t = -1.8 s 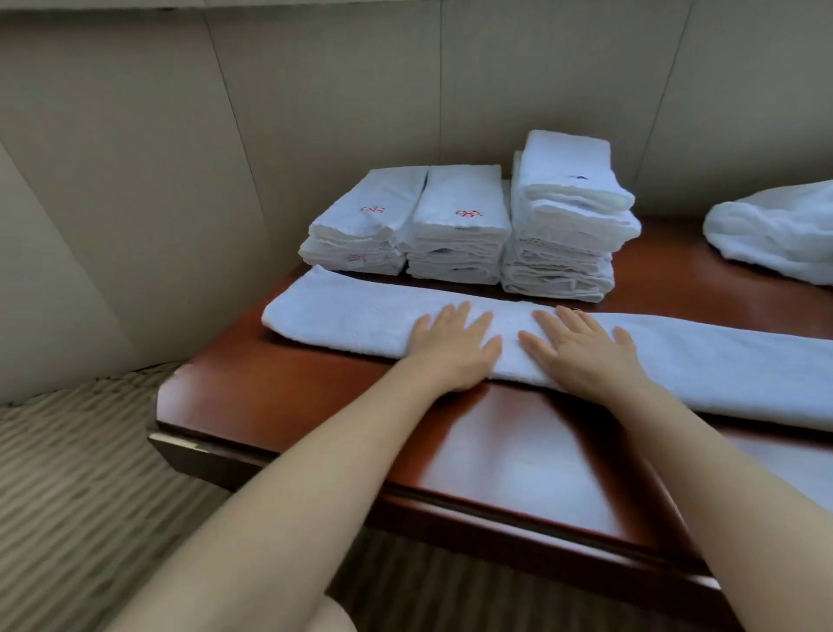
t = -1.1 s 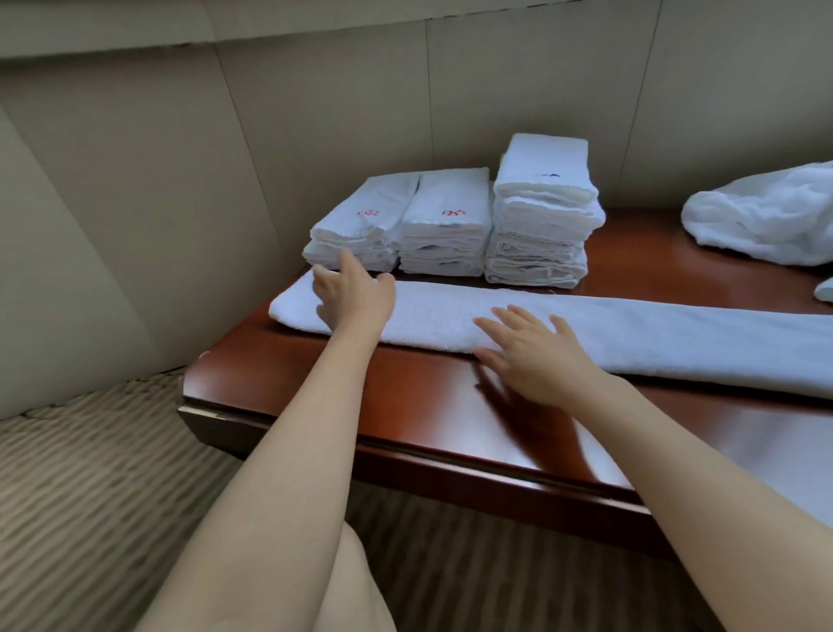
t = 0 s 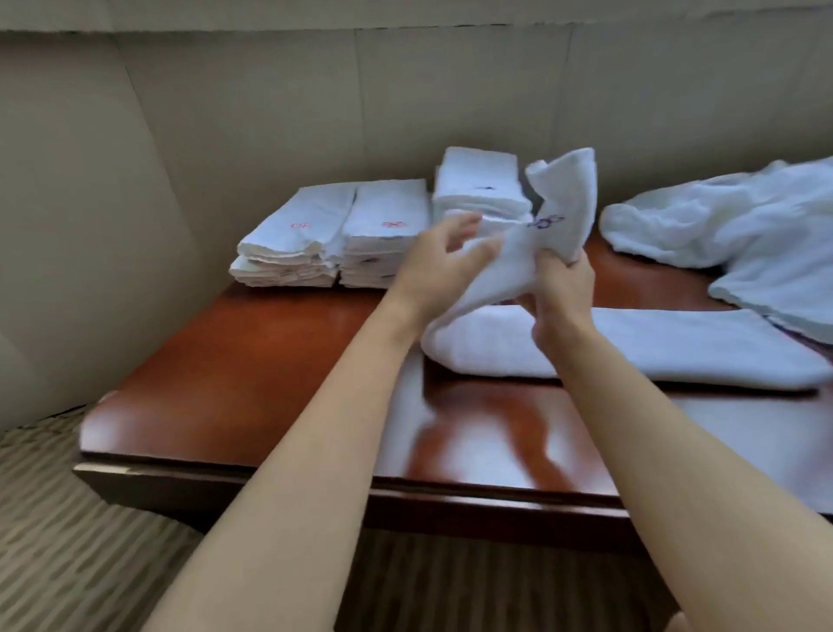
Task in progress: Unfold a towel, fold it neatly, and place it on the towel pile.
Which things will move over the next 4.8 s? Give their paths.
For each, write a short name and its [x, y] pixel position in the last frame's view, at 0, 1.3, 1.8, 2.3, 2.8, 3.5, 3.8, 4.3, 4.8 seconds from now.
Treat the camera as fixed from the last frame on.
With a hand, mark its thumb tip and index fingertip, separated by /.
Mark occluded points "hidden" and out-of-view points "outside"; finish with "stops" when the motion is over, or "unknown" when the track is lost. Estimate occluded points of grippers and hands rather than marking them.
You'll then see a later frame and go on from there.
white towel with purple flower logo: [501, 326] [627, 339] [495, 200] [431, 147] [498, 109] [481, 176] [486, 161] [481, 166] [481, 166]
left hand: [504, 255]/[487, 226] [549, 286]/[544, 253] outside outside [475, 131]/[485, 141] [466, 167]/[452, 179] [525, 145]/[516, 136] [671, 240]/[665, 219] [662, 273]/[662, 277]
right hand: [545, 250]/[544, 232] [727, 329]/[716, 328] [590, 41]/[581, 42] outside outside [479, 162]/[484, 168] [549, 186]/[543, 185] [782, 242]/[773, 195] [748, 224]/[740, 237]

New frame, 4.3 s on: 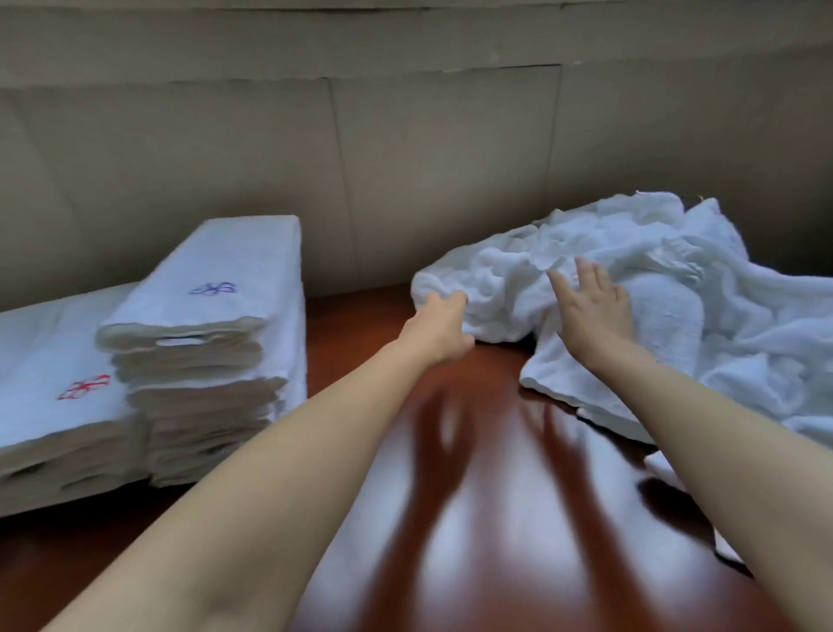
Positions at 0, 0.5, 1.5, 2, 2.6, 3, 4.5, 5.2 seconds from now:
white towel with red flower logo: [482, 284] [484, 295] [194, 558] outside outside [114, 611] outside outside
left hand: [465, 335]/[459, 305] [474, 361]/[476, 363] outside outside outside outside outside/[400, 590] outside
right hand: [573, 315]/[554, 265] [533, 314]/[531, 325] [253, 578]/[245, 507] outside [294, 560]/[293, 550] [238, 564]/[216, 481] [505, 595]/[482, 559] outside

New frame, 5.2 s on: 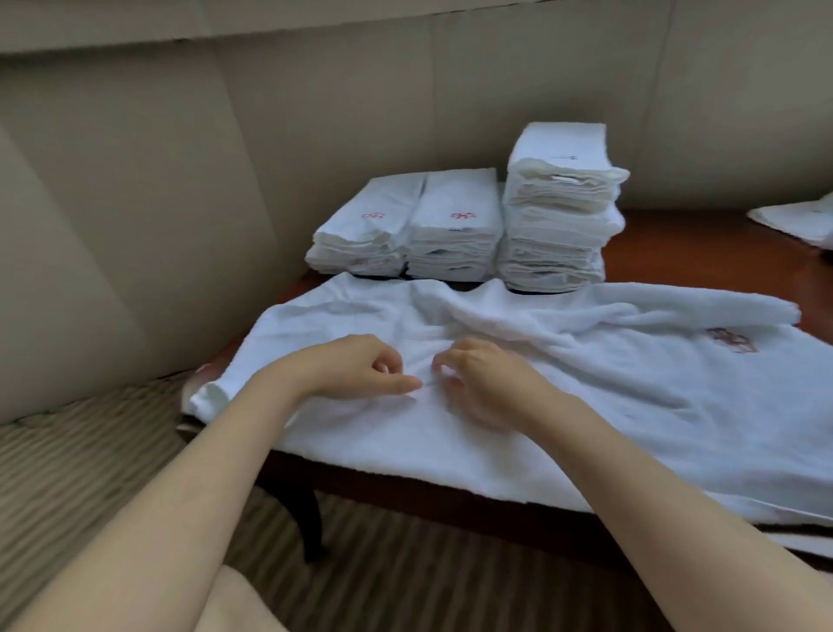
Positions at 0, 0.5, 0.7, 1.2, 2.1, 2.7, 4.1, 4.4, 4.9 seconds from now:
white towel with red flower logo: [521, 384] [491, 402] [492, 404] [499, 404] [543, 433] [560, 427] [483, 400] [481, 393] [478, 389]
left hand: [419, 383]/[387, 394] [347, 336]/[335, 344] [334, 333]/[315, 318] [327, 299]/[320, 288] [530, 339]/[522, 328] [531, 331]/[523, 301] [371, 309]/[389, 270] [373, 312]/[391, 273] [340, 271]/[341, 261]
right hand: [449, 370]/[432, 360] [390, 361]/[403, 337] [369, 350]/[388, 338] [415, 344]/[419, 333] [748, 365]/[744, 353] [779, 326]/[775, 272] [480, 297]/[469, 290] [501, 309]/[495, 293] [615, 296]/[611, 292]

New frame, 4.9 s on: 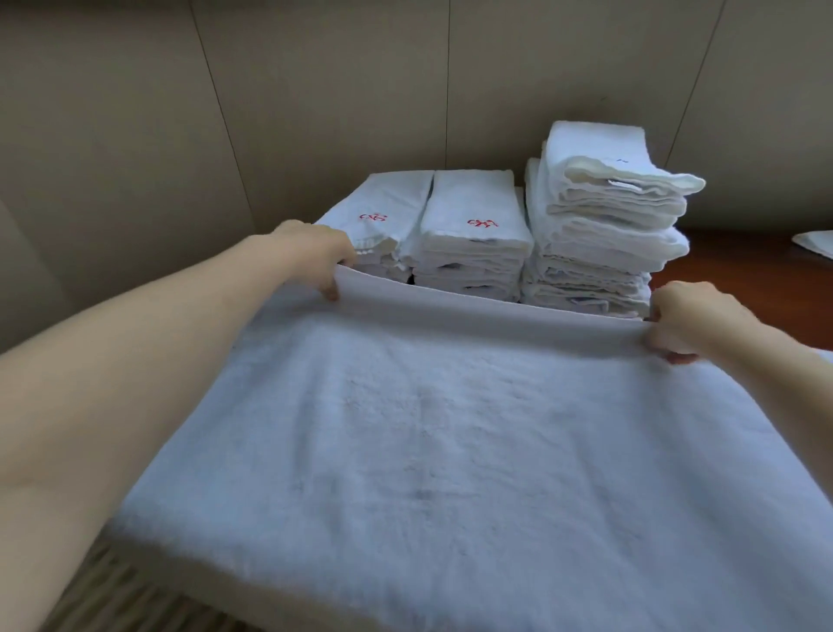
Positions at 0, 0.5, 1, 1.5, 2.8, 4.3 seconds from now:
white towel with red flower logo: [501, 443] [551, 484] [578, 500] [584, 489] [535, 479] [637, 495]
left hand: [331, 284]/[333, 271] [288, 311]/[314, 294] [566, 403]/[593, 376] [748, 421]/[767, 412] outside/[818, 519] [416, 370]/[438, 380]
right hand: [675, 333]/[669, 327] [733, 341]/[720, 336] outside/[794, 430] outside outside [594, 396]/[575, 392]

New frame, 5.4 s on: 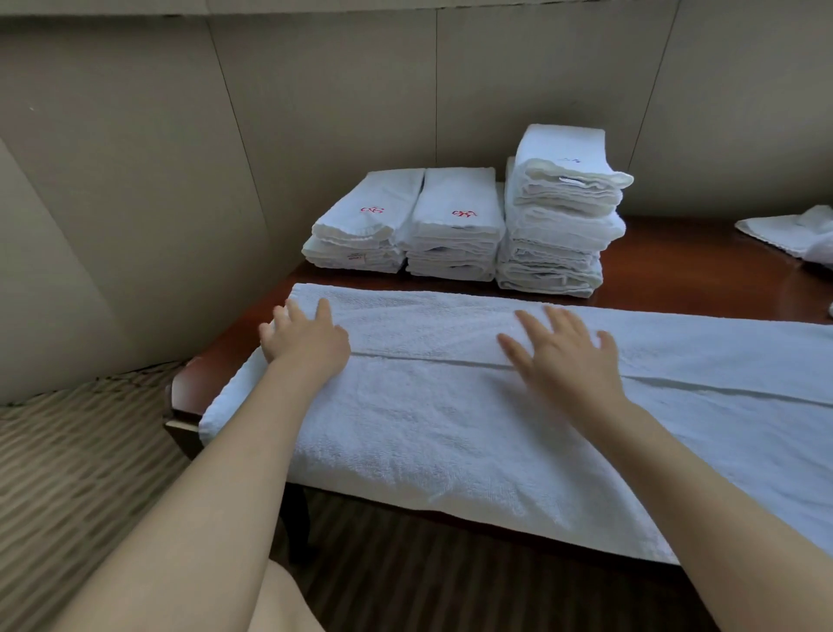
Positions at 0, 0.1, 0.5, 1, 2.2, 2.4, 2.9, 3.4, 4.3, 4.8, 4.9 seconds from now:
white towel with red flower logo: [547, 404] [548, 406] [568, 410] [568, 410] [586, 398] [588, 372] [543, 336] [562, 343] [554, 351] [569, 353] [570, 348]
left hand: [337, 324]/[320, 301] [345, 327]/[329, 305] [413, 290]/[404, 260] [402, 334]/[409, 331] [371, 339]/[385, 338] [344, 304]/[367, 310] [333, 269]/[349, 273] [463, 286]/[481, 280] [674, 310]/[651, 315] [685, 308]/[650, 317] [681, 305]/[647, 317]
right hand: [507, 337]/[524, 312] [522, 345]/[543, 323] [479, 376]/[487, 336] [455, 392]/[453, 358] [473, 413]/[470, 393] [518, 336]/[512, 343] [522, 299]/[518, 305] [534, 321]/[519, 306] outside outside outside

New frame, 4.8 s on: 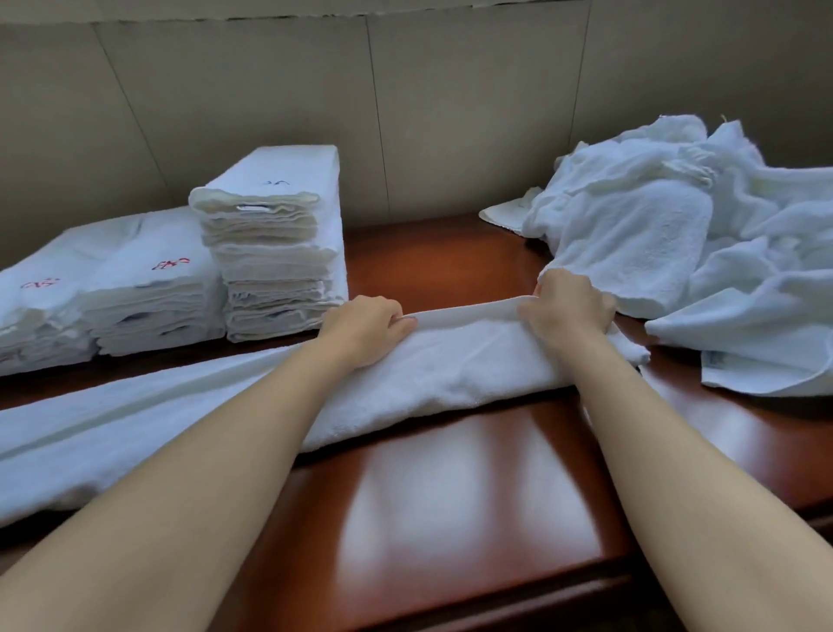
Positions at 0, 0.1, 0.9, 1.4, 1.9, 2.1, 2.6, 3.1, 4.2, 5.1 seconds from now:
white towel with red flower logo: [332, 391] [331, 386] [322, 391] [309, 393] [245, 409] [260, 403] [283, 398] [277, 402] [300, 395] [213, 416]
left hand: [412, 315]/[389, 332] [412, 312]/[390, 331] [404, 322]/[387, 332] [136, 381]/[137, 380] outside [24, 388]/[33, 351] [158, 402]/[155, 374] [355, 373]/[324, 353] [354, 371]/[334, 344] outside
right hand: [536, 303]/[541, 295] [545, 329]/[546, 316] [483, 322]/[487, 315] [236, 365]/[233, 373] [113, 385]/[130, 392] [138, 375]/[146, 389] [262, 392]/[285, 363] [488, 360]/[517, 330] [390, 342]/[404, 342] outside

